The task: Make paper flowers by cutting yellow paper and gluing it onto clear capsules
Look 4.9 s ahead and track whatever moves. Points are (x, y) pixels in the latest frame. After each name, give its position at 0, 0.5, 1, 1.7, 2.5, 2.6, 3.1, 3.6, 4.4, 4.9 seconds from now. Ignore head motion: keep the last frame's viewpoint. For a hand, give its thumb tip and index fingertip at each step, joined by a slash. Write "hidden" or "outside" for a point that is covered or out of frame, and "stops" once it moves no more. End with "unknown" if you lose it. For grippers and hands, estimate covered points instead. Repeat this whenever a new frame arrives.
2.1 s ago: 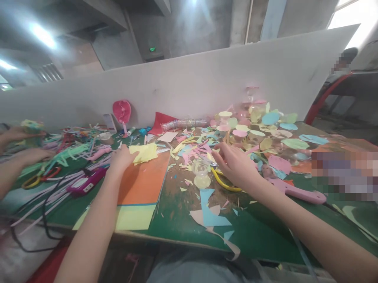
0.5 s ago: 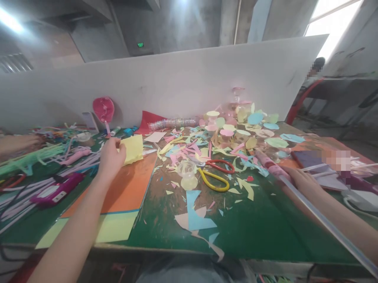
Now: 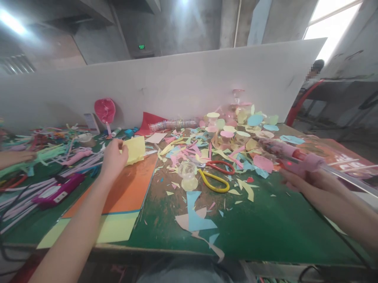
pink hot glue gun: (295, 157) (240, 166) (217, 161) (218, 161) (237, 169) (233, 171) (232, 171) (230, 170) (224, 173) (219, 173)
right hand: (276, 167)/(269, 168) (228, 174)/(241, 195) (210, 171)/(228, 187) (211, 171)/(228, 185) (228, 182)/(247, 201) (228, 184)/(247, 202) (227, 183)/(247, 202) (225, 183)/(244, 200) (219, 187)/(242, 204) (215, 187)/(238, 201)

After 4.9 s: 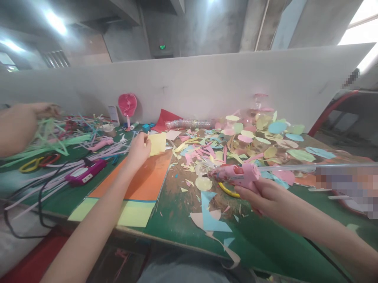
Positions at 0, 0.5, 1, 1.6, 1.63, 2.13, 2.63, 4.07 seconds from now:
pink hot glue gun: (240, 175) (241, 175) (234, 163) (226, 163) (227, 163) (239, 165) (257, 178) hidden
yellow paper square: (157, 144) (158, 144) (158, 144) (157, 144) (157, 144) (157, 142) (167, 141) (205, 163)
left hand: (148, 141)/(149, 141) (149, 141)/(149, 141) (149, 141)/(149, 141) (149, 141)/(149, 141) (149, 141)/(149, 141) (148, 139)/(148, 138) (159, 138)/(158, 138) (191, 157)/(184, 167)
right hand: (234, 188)/(258, 206) (235, 189)/(258, 206) (228, 174)/(250, 192) (223, 173)/(244, 190) (223, 173)/(244, 190) (234, 177)/(252, 197) (262, 187)/(262, 190) (216, 159)/(229, 175)

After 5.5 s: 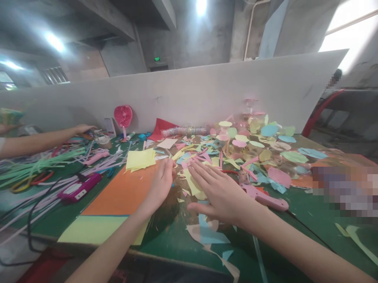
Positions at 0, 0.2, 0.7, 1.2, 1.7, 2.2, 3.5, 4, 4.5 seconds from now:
pink hot glue gun: (258, 196) (258, 196) (258, 196) (258, 196) (258, 196) (258, 196) (256, 193) (275, 187) hidden
yellow paper square: (196, 181) (196, 180) (196, 181) (202, 179) (203, 178) (201, 177) (183, 153) (185, 153) (188, 154)
clear plastic capsule: (198, 188) (198, 188) (198, 188) (198, 188) (203, 194) (202, 193) (184, 166) (186, 166) (189, 169)
right hand: (186, 210)/(188, 171) (186, 211)/(188, 172) (186, 212)/(189, 174) (227, 156)/(214, 148) (241, 149)/(254, 164) (247, 158)/(260, 173) (273, 207)/(267, 202) (290, 201)/(282, 188) unknown

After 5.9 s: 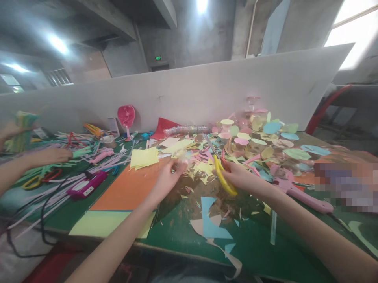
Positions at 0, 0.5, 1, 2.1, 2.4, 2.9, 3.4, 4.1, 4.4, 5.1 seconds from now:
yellow paper square: (179, 145) (178, 149) (184, 154) (185, 153) (186, 155) (187, 157) (184, 156) (186, 160) (185, 159) (183, 159)
left hand: (186, 162)/(183, 168) (183, 164)/(174, 168) (185, 166)/(178, 162) (186, 168)/(182, 164) (187, 169)/(184, 161) (187, 169)/(186, 157) (187, 168)/(185, 157) (184, 172)/(184, 170) (183, 171)/(185, 166) (190, 170)/(186, 159)
right hand: (212, 171)/(222, 172) (214, 166)/(222, 183) (214, 168)/(222, 186) (213, 167)/(222, 185) (213, 167)/(222, 186) (212, 172)/(223, 187) (212, 171)/(223, 187) (213, 174)/(225, 186) (215, 171)/(228, 191) (216, 173)/(228, 189)

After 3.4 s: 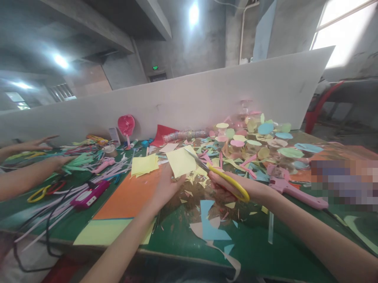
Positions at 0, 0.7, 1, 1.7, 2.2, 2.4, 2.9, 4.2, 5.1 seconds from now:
yellow paper square: (182, 161) (185, 165) (183, 164) (181, 164) (182, 163) (181, 162) (180, 159) (189, 162) (189, 159)
scissors with yellow and red handles: (216, 172) (217, 173) (218, 172) (219, 173) (220, 172) (219, 171) (219, 171) (221, 173) (223, 175)
left hand: (185, 173)/(183, 162) (183, 176)/(183, 175) (182, 176)/(183, 170) (189, 175)/(185, 164) (189, 175)/(185, 164) (188, 174)/(186, 166) (184, 172)/(181, 173) (192, 174)/(195, 167) (196, 172)/(196, 163)
right hand: (208, 174)/(220, 189) (207, 177)/(221, 188) (210, 174)/(224, 193) (211, 176)/(224, 191) (210, 173)/(223, 189) (210, 171)/(226, 189) (210, 171)/(224, 189) (212, 173)/(224, 191) (214, 175)/(229, 197)

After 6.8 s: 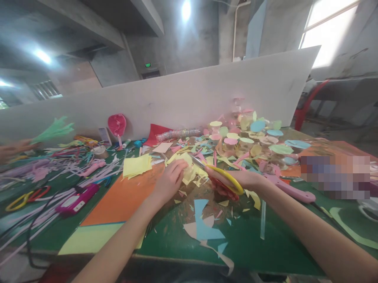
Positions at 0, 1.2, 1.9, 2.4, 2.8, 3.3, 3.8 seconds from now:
right hand: (202, 176)/(217, 191) (202, 175)/(222, 189) (201, 177)/(222, 192) (203, 181)/(219, 190) (198, 181)/(215, 194) (196, 180)/(216, 195) (207, 187)/(222, 188)

